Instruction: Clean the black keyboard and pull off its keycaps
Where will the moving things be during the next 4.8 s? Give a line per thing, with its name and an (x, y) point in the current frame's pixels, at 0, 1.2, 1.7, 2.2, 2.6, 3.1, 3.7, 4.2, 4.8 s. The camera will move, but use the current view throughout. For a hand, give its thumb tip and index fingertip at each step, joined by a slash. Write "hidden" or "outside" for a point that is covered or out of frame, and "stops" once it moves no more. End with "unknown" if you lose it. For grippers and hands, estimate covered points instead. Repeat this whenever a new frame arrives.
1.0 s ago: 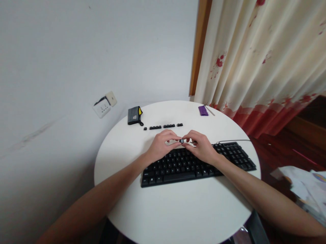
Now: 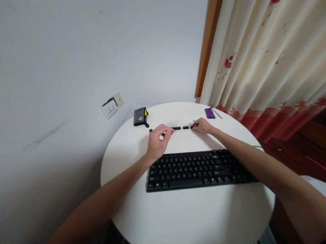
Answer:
wire keycap puller: (196, 123) (194, 124) (194, 124) (217, 109) (226, 133) (223, 141) (224, 141) (226, 141) (229, 140)
right hand: (194, 129)/(193, 128) (192, 129)/(192, 128) (192, 129)/(192, 126) (217, 97)/(209, 109) (225, 123)/(221, 132) (220, 135)/(218, 144) (218, 139)/(218, 147) (219, 139)/(218, 147) (222, 136)/(220, 144)

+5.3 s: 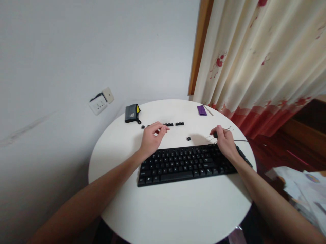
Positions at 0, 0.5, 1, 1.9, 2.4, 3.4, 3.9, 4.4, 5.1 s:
wire keycap puller: (217, 135) (192, 131) (190, 135) (186, 137) (185, 137) (191, 119) stops
black keycap: (188, 138) (188, 138) (189, 139) (178, 138) (177, 138) (185, 123) stops
left hand: (166, 127)/(170, 130) (166, 127)/(169, 132) (168, 129)/(170, 133) (176, 141)/(179, 138) (177, 140)/(177, 138) (166, 127)/(169, 130) stops
right hand: (217, 126)/(212, 136) (188, 134)/(191, 135) (189, 140)/(191, 138) (178, 142)/(178, 138) (178, 141)/(176, 138) (188, 126)/(187, 124) stops

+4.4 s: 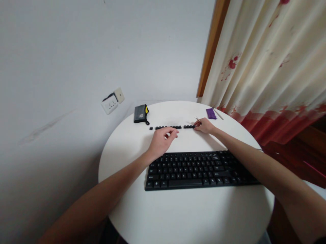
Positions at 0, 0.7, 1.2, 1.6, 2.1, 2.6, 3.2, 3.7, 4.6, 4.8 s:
wire keycap puller: (199, 122) (199, 122) (199, 122) (206, 114) (225, 121) (234, 142) (231, 141) (226, 144) (235, 143) (236, 140)
right hand: (195, 129)/(194, 126) (195, 129)/(194, 126) (195, 129)/(194, 127) (199, 118)/(200, 118) (228, 109)/(217, 119) (230, 136)/(226, 144) (226, 137)/(223, 146) (220, 142)/(220, 149) (229, 138)/(226, 147) (229, 135)/(225, 143)

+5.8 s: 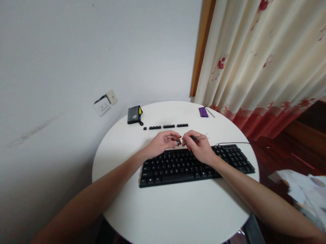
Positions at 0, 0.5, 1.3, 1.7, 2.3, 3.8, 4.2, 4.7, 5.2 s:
wire keycap puller: (193, 138) (194, 137) (187, 139) (186, 141) (202, 118) (196, 121) (196, 121) (210, 108) (223, 131)
black keycap: (179, 142) (179, 141) (178, 138) (178, 141) (194, 121) (192, 124) stops
left hand: (179, 145)/(180, 138) (181, 145)/(181, 140) (179, 142)/(178, 138) (180, 143)/(177, 140) (157, 120)/(161, 126) (158, 121)/(162, 129) (158, 121)/(162, 129) (159, 122)/(163, 129) (161, 123)/(164, 131)
right hand: (185, 137)/(183, 143) (186, 134)/(184, 139) (182, 140)/(178, 138) (179, 143)/(178, 141) (195, 124)/(194, 122) (192, 127)/(191, 125) (192, 127)/(191, 125) (207, 101)/(203, 111) (222, 122)/(219, 133)

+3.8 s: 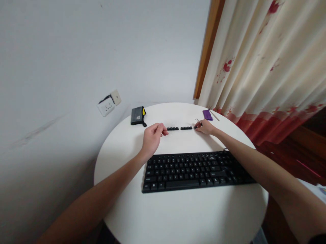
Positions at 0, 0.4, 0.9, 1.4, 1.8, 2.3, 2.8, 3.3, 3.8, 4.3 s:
wire keycap puller: (200, 124) (200, 124) (216, 111) (230, 136) (232, 143) (226, 146) (231, 144) (211, 133) (200, 141) (196, 144)
black keycap: hidden hidden hidden hidden hidden hidden hidden (196, 140) (184, 145) (184, 146)
left hand: (163, 124)/(167, 132) (163, 124)/(167, 132) (164, 124)/(167, 132) (166, 126)/(169, 134) (169, 127)/(170, 136) (169, 128)/(171, 136) (171, 129)/(172, 137) (181, 138)/(182, 133) (183, 147)/(185, 140) (184, 148)/(184, 144)
right hand: (196, 130)/(195, 128) (196, 130)/(195, 128) (214, 104)/(208, 115) (229, 127)/(225, 138) (227, 138)/(226, 146) (220, 143)/(221, 149) (226, 139)/(225, 147) (203, 129)/(201, 136) (191, 137)/(189, 143) (188, 140)/(187, 146)

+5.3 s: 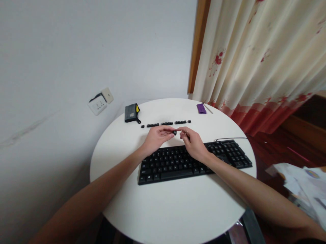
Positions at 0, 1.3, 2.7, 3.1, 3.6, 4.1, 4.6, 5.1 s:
wire keycap puller: (186, 134) (198, 118) (213, 106) (226, 127) (226, 135) (223, 135) (227, 136) (227, 130)
black keycap: (175, 132) (193, 121) stops
left hand: (176, 136)/(175, 131) (166, 124)/(168, 127) (165, 124)/(168, 127) (166, 124)/(169, 128) stops
right hand: (181, 134)/(176, 131) (195, 123)/(193, 122) (213, 99)/(207, 107) (225, 120)/(221, 127) (224, 128)/(221, 135) (217, 133)/(218, 140) (222, 131)/(220, 137) (223, 122)/(220, 130)

